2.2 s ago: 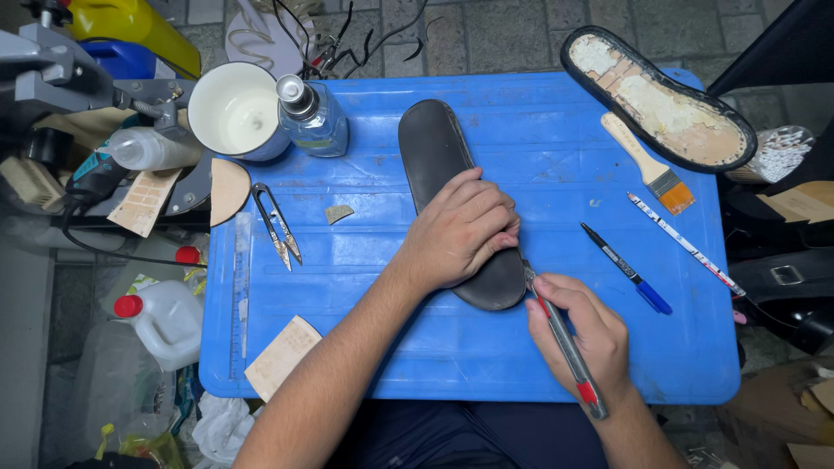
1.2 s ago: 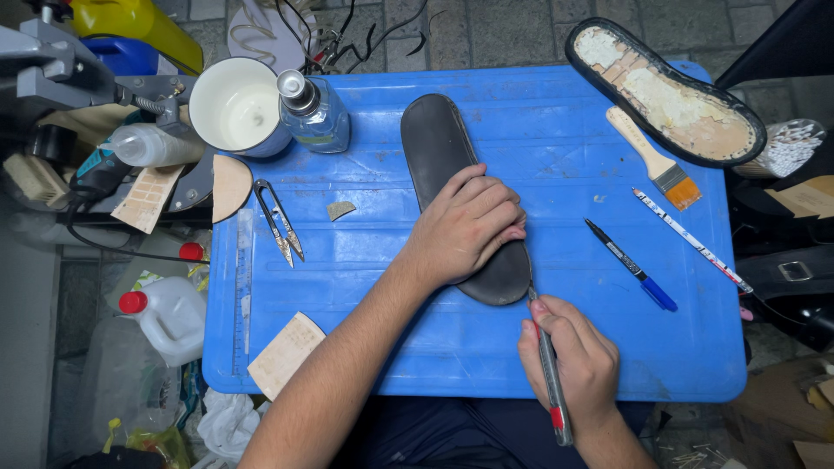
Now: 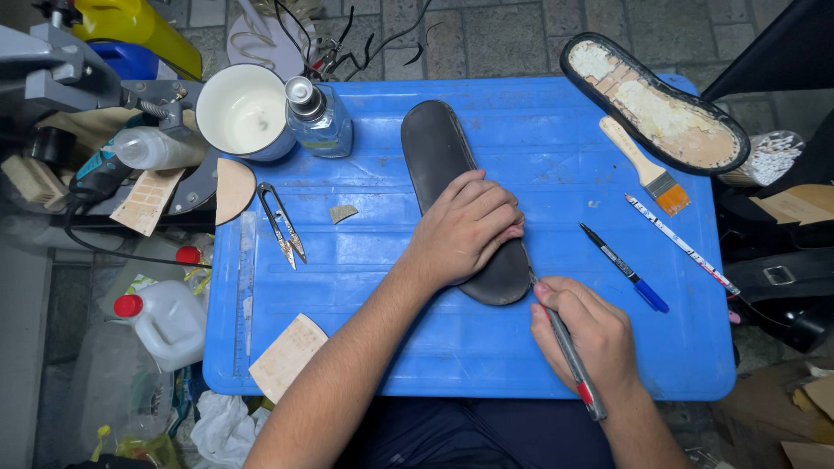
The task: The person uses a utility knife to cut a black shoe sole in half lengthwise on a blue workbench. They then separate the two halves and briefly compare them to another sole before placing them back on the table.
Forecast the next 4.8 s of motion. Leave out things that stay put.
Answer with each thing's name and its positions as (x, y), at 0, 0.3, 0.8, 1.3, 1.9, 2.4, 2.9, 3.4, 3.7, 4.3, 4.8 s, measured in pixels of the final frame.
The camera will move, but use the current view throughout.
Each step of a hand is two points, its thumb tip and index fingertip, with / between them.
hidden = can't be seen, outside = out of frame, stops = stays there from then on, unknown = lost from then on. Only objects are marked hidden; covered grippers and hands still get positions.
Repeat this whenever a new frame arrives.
black shoe sole: (463, 203) (461, 205) (451, 210) (453, 207) (449, 204) (458, 204) (455, 204) (456, 212) (443, 213) (449, 215) (467, 222)
gray and red utility knife: (568, 348) (573, 365) (581, 288) (582, 288) (571, 284) (566, 291) (571, 275) (569, 292) (554, 282) (565, 284) (544, 307)
left hand: (523, 234)/(514, 222) (522, 235)/(514, 222) (512, 245)/(500, 232) (520, 248)/(501, 240) (523, 253)/(505, 240) (534, 267)/(519, 241) (533, 262)/(517, 242) (529, 286)/(515, 255) (526, 278)/(503, 256) (523, 277)/(508, 255) (470, 303)/(452, 227)
right hand: (534, 306)/(543, 300) (537, 326)/(542, 314) (520, 277)/(546, 261) (524, 267)/(551, 255) (531, 255)/(556, 252) (529, 263)/(550, 264) (528, 256)/(552, 252) (530, 266)/(553, 269) (512, 258)/(541, 258) (523, 264)/(550, 261) (499, 280)/(531, 275)

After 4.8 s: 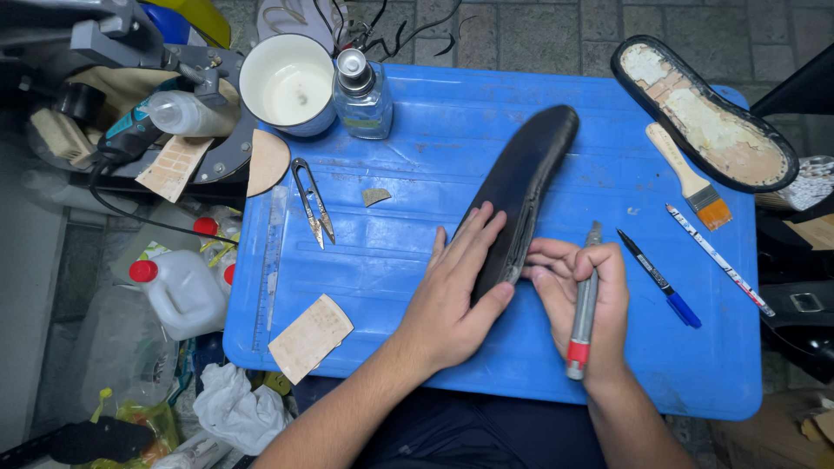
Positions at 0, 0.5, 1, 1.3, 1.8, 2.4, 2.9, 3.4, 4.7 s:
black shoe sole: (513, 208) (502, 207) (504, 203) (505, 207) (506, 207) (501, 199) (529, 236) (518, 253) (491, 230)
gray and red utility knife: (585, 301) (526, 273) (523, 279) (518, 282) (524, 285) (585, 284) (671, 306) (652, 289) (629, 285)
left hand: (510, 290)/(497, 213) (470, 258)/(473, 214) (460, 255)/(471, 218) (459, 257)/(473, 221) (453, 255)/(469, 225) (499, 255)/(510, 205) (583, 288)/(592, 209) (481, 278)/(510, 232) (505, 228)/(544, 197)
right hand: (539, 271)/(575, 268) (490, 241)/(510, 257) (484, 249)/(505, 269) (481, 263)/(500, 272) (475, 269)/(510, 277) (550, 278)/(572, 252) (632, 277)/(652, 273) (616, 255)/(650, 262) (576, 252)/(615, 249)

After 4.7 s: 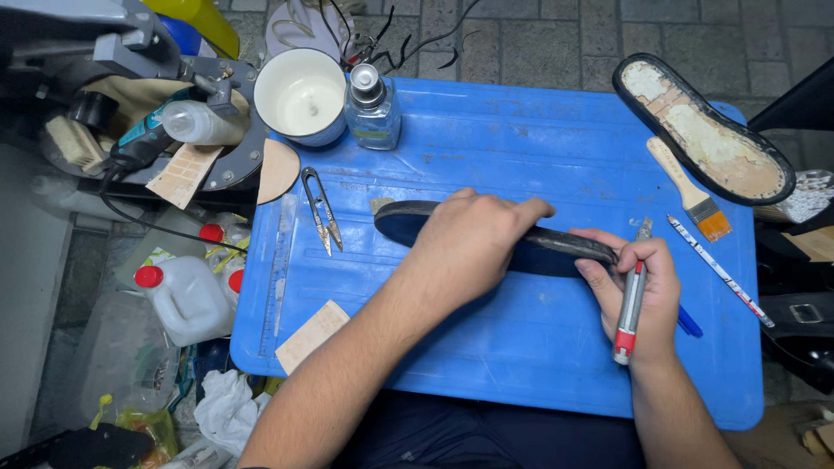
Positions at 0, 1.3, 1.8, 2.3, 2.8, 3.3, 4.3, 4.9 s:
black shoe sole: (498, 238) (540, 296) (514, 288) (513, 286) (518, 289) stops
gray and red utility knife: (633, 294) (598, 284) (609, 254) (587, 246) (577, 252) (571, 266) (569, 283) (571, 301)
left hand: (511, 237)/(550, 207) (509, 175)/(526, 167) (480, 138)/(533, 160) (475, 139)/(530, 153) (487, 140)/(524, 142) stops
right hand: (581, 261)/(620, 259) (544, 256)/(577, 247) (565, 228)/(570, 204) (546, 215)/(544, 197) (543, 214)/(541, 208) (540, 225)/(541, 222) (539, 243)/(543, 237) (538, 257)/(543, 253)

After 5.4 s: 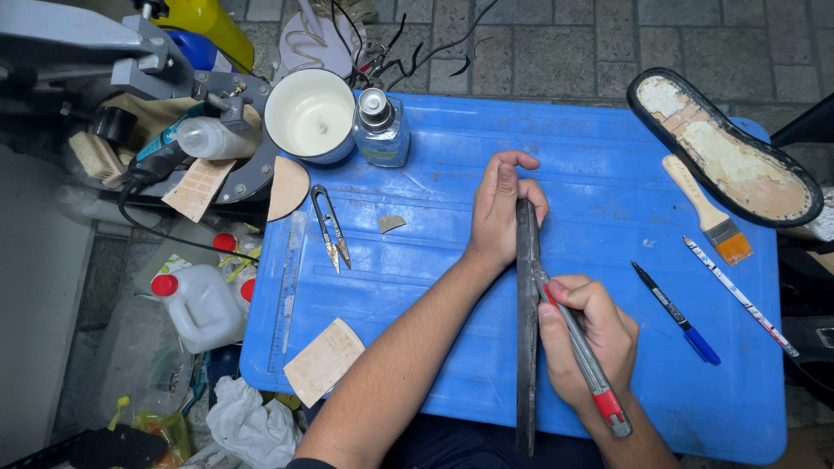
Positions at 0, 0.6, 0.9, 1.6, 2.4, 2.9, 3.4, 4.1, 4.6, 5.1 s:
black shoe sole: (528, 322) (528, 324) (532, 323) (534, 308) stops
gray and red utility knife: (581, 352) (591, 372) (626, 350) (607, 349) (615, 367) (613, 374) (612, 401) (610, 264) (606, 276) (612, 304)
left hand: (503, 166)/(534, 167) (504, 167)/(534, 166) (504, 168)/(535, 167) (480, 161)/(504, 159) (482, 159)/(504, 160) (482, 161)/(502, 162) (482, 157)/(501, 158) (479, 159)/(518, 158) (480, 160)/(517, 160) (484, 159)/(514, 164)
right hand: (548, 300)/(557, 298) (554, 324)/(561, 320) (587, 316)/(572, 293) (550, 293)/(555, 293) (556, 305)/(566, 314) (558, 313)/(568, 320) (565, 340)/(573, 345) (554, 231)/(554, 225) (547, 239)/(549, 237) (550, 262)/(555, 262)

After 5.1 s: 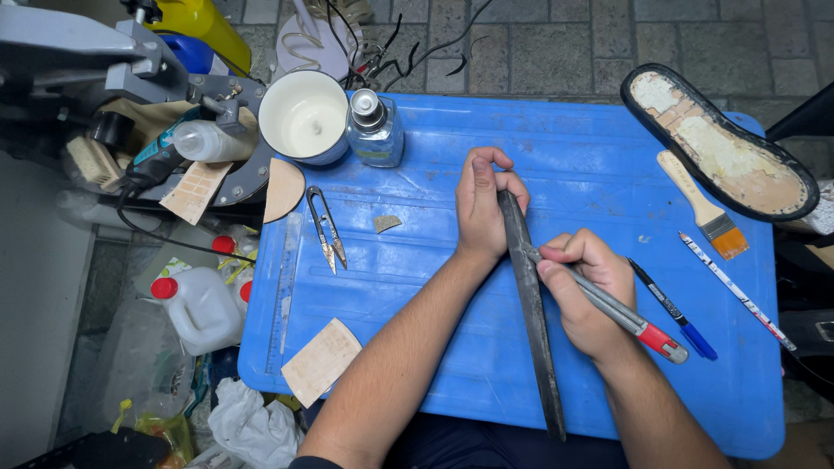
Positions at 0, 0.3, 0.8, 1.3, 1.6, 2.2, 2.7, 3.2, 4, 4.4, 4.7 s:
black shoe sole: (533, 313) (535, 312) (537, 308) (537, 310) (538, 309) (539, 311) (539, 313) (540, 312) (525, 297) stops
gray and red utility knife: (606, 305) (610, 313) (625, 290) (623, 311) (628, 317) (635, 333) (642, 348) (639, 348) (618, 356) (610, 324) (608, 330)
left hand: (475, 160)/(506, 165) (479, 159)/(508, 166) (476, 160)/(507, 166) (475, 160)/(503, 166) (477, 160)/(504, 167) (479, 161)/(504, 168) (481, 161)/(505, 168) (483, 162)/(506, 169) (494, 186)/(523, 210) stops
right hand: (544, 263)/(549, 263) (547, 270)/(553, 272) (638, 234)/(611, 291) (624, 255)/(600, 311) (623, 263)/(595, 315) (629, 280)/(601, 334) (633, 292)/(606, 345) (623, 302)/(606, 336) (565, 300)/(566, 289) (551, 275)/(551, 268) (545, 279)/(544, 275)

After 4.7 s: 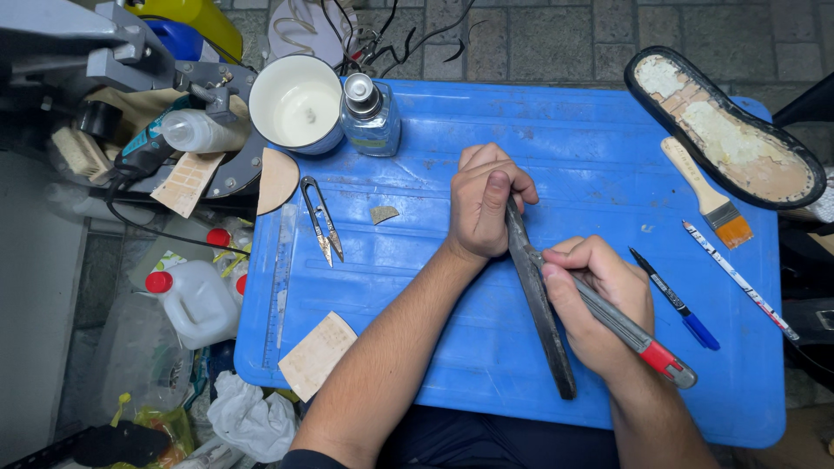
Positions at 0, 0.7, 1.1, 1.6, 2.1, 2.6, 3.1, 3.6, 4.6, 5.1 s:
black shoe sole: (533, 288) (542, 291) (537, 287) (535, 285) (536, 284) (528, 289) (528, 305) stops
gray and red utility knife: (612, 319) (619, 337) (630, 368) (621, 316) (620, 322) (640, 365) (612, 275) (601, 258) (598, 281) (600, 302)
left hand: (501, 170)/(529, 199) (516, 174)/(532, 202) (514, 170)/(529, 197) (503, 176)/(529, 197) (506, 174)/(528, 198) (502, 174)/(523, 197) (473, 169)/(496, 141) (459, 144)/(513, 151) (466, 143)/(499, 158) (467, 143)/(498, 159)
right hand: (548, 269)/(547, 264) (559, 281)/(564, 281) (573, 298)/(578, 302) (562, 271)/(565, 267) (556, 274)/(561, 274) (579, 312)/(582, 317) (558, 236)/(554, 227) (543, 224)/(542, 219) (539, 239)/(541, 239) (541, 256)/(546, 255)

